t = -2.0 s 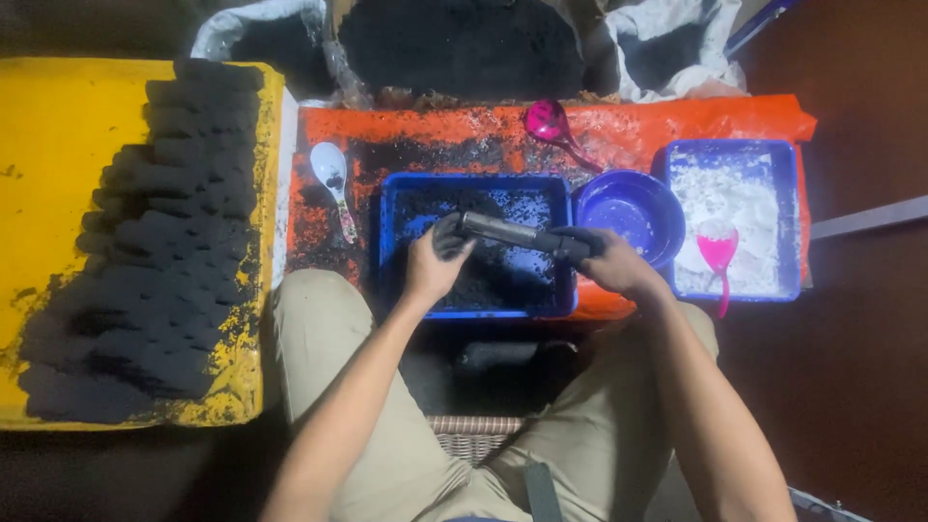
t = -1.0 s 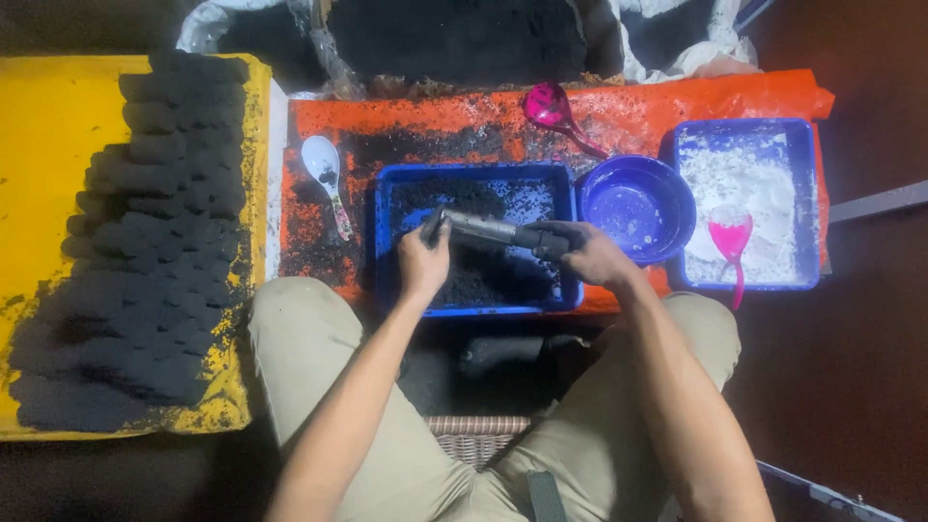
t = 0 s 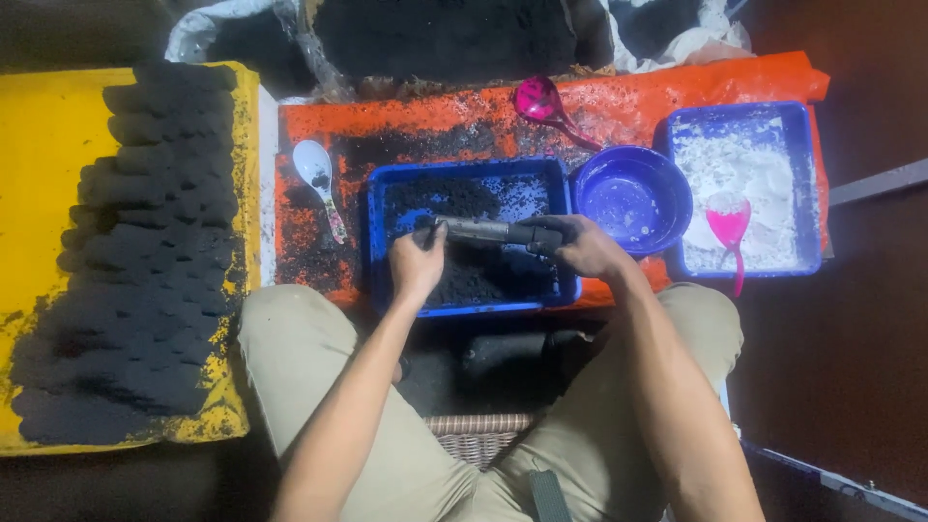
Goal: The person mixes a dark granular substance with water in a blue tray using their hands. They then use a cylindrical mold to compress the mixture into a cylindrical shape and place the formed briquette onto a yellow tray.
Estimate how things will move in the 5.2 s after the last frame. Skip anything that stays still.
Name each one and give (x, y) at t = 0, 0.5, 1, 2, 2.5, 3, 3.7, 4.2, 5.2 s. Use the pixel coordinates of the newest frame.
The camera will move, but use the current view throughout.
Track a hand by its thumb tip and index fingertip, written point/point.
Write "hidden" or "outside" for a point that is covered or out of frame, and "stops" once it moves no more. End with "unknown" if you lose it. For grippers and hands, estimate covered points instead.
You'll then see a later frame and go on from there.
silver metal tube mold: (473, 229) (457, 246) (460, 245) (463, 247) (483, 252) (478, 252) (484, 236) (498, 227) (500, 225)
dark plunger rod: (536, 235) (522, 248) (520, 246) (523, 249) (537, 253) (529, 255) (537, 242) (552, 231) (555, 225)
black cylindrical briquette: hidden hidden hidden hidden (429, 249) (425, 247) (430, 227) (446, 222) (446, 225)
left hand: (446, 226)/(440, 233) (470, 258)/(479, 235) (486, 235)/(491, 236) (487, 237)/(492, 245) (505, 243)/(510, 250) (501, 242)/(503, 253) (499, 237)/(511, 222) (442, 252)/(460, 192) (437, 246)/(451, 206)
right hand: (534, 244)/(522, 217) (522, 266)/(508, 239) (543, 270)/(534, 239) (545, 267)/(536, 251) (527, 279)/(524, 266) (533, 275)/(525, 253) (523, 264)/(518, 239) (542, 256)/(533, 231) (549, 248)/(538, 218)

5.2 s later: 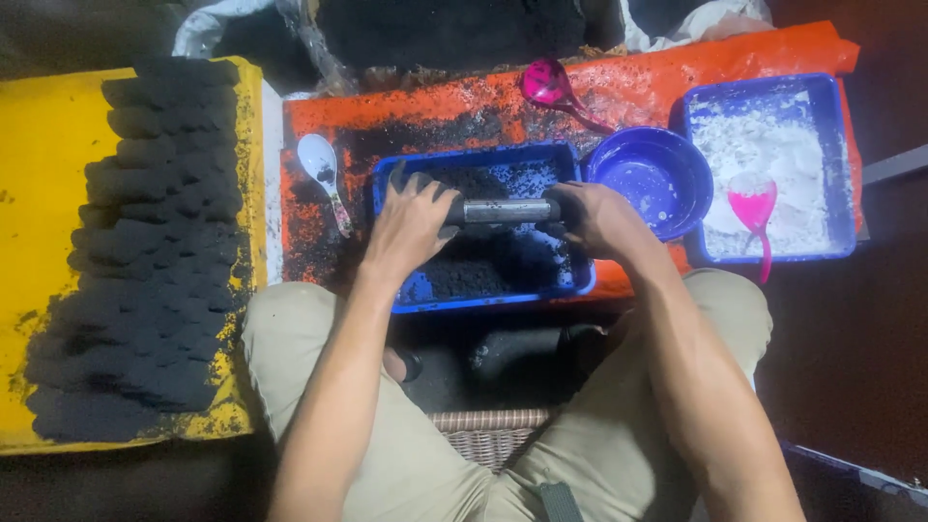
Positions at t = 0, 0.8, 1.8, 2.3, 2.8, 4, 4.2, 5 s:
silver metal tube mold: (508, 212) (509, 213) (509, 211) (510, 212) (511, 211) (491, 230) (489, 231) (518, 202)
dark plunger rod: (566, 210) (566, 211) (567, 208) (567, 208) (569, 208) (538, 236) (532, 235) (570, 206)
black cylindrical briquette: (451, 213) (455, 215) (454, 215) (454, 214) (456, 214) hidden hidden (394, 217)
left hand: (442, 236)/(455, 193) (447, 236)/(462, 196) (449, 234)/(461, 197) (450, 234)/(461, 199) (451, 234)/(460, 201) (474, 239)/(492, 214) (472, 242)/(486, 214) (389, 239)/(392, 201)
right hand: (560, 235)/(547, 203) (563, 237)/(547, 201) (563, 233)/(548, 199) (561, 231)/(549, 198) (565, 234)/(551, 202) (535, 253)/(523, 242) (530, 252)/(524, 223) (555, 230)/(556, 204)

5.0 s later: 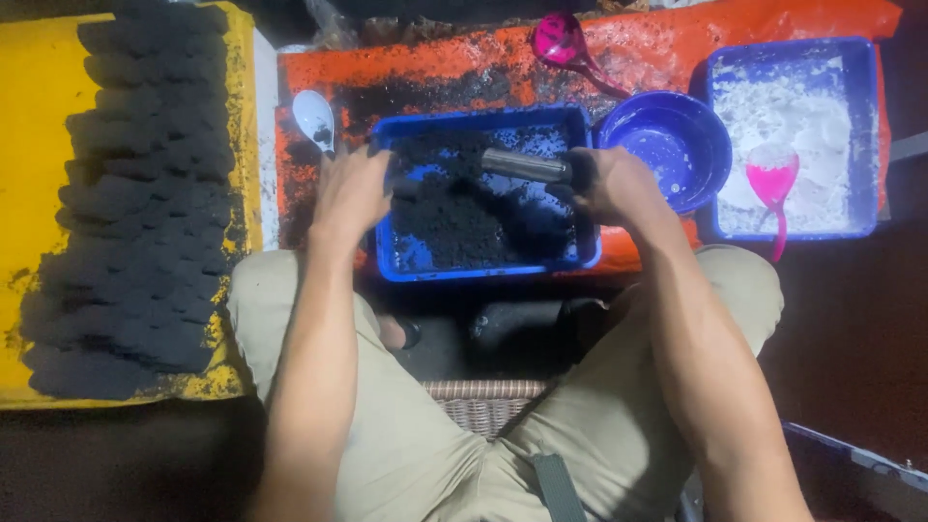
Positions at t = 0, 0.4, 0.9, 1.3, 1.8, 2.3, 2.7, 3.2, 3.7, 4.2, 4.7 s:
silver metal tube mold: (523, 167) (529, 178) (525, 189) (517, 196) (525, 197) (534, 198) (534, 198) (534, 198) (534, 198) hidden hidden
dark plunger rod: (579, 173) (578, 179) (569, 188) (560, 192) (566, 198) (573, 204) stops
black cylindrical briquette: (392, 180) (402, 177) (416, 173) (429, 169) (448, 174) (458, 173) (459, 173) (470, 179) (473, 190) (472, 198) (467, 200)
left hand: (387, 204)/(390, 163) (399, 198)/(418, 176) (403, 193)/(408, 167) (442, 191)/(440, 170) (464, 196)/(452, 161) (467, 196)/(460, 170) (466, 199)/(459, 171) (474, 212)/(469, 168) (473, 219)/(474, 167) (462, 219)/(474, 175) (481, 218)/(447, 158)
right hand: (562, 198)/(564, 170) (573, 208)/(571, 181) (567, 213)/(567, 195) (561, 215)/(563, 188) (495, 198)/(495, 175) (469, 202)/(471, 211) (469, 213)/(475, 217) (477, 206)/(484, 212) (479, 216)/(481, 209) (465, 193)/(479, 183) (476, 193)/(479, 187)

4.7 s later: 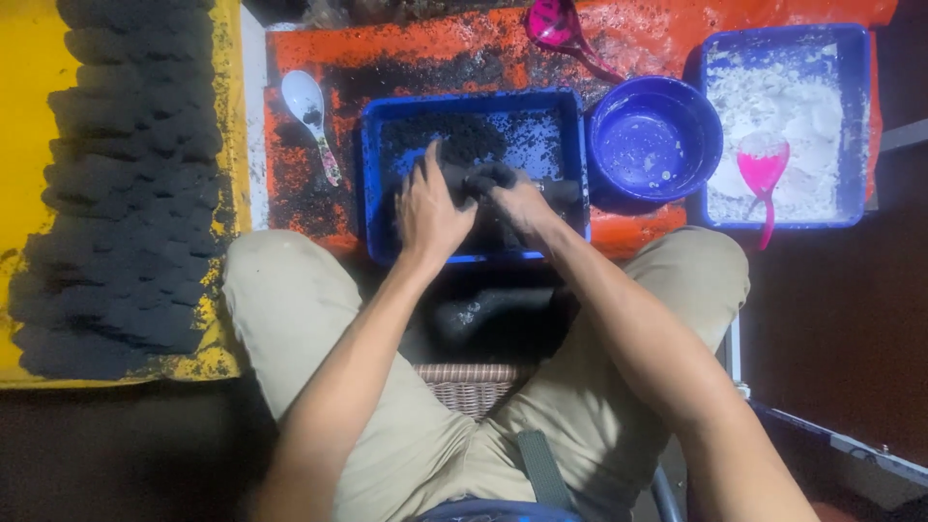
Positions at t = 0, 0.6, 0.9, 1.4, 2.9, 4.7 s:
dark plunger rod: (563, 191) (563, 191) (563, 191) (563, 191) (555, 189) (535, 186)
black cylindrical briquette: (455, 184) (461, 196) (456, 195) (444, 199) (13, 73) hidden
left hand: (469, 203)/(435, 142) (477, 213)/(443, 159) (470, 209)/(440, 161) (460, 215)/(430, 176) (27, 61)/outside unknown
right hand: (464, 178)/(468, 171) (475, 161)/(478, 159) (469, 170)/(479, 164) (443, 195)/(447, 183) (525, 177)/(535, 166) (540, 182)/(536, 186)

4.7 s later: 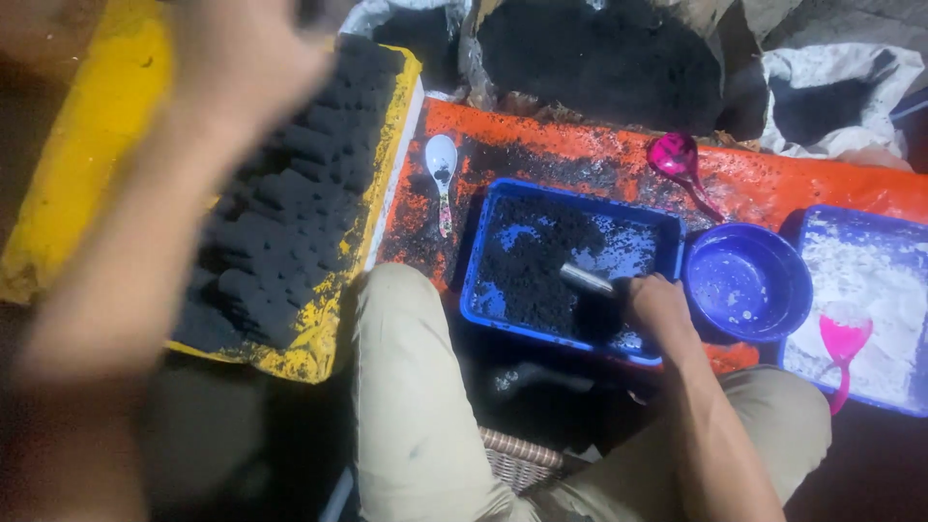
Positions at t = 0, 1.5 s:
silver metal tube mold: (587, 280) (539, 237)
dark plunger rod: (624, 293) (670, 274)
right hand: (638, 295)/(631, 297) (687, 292)/(678, 286)

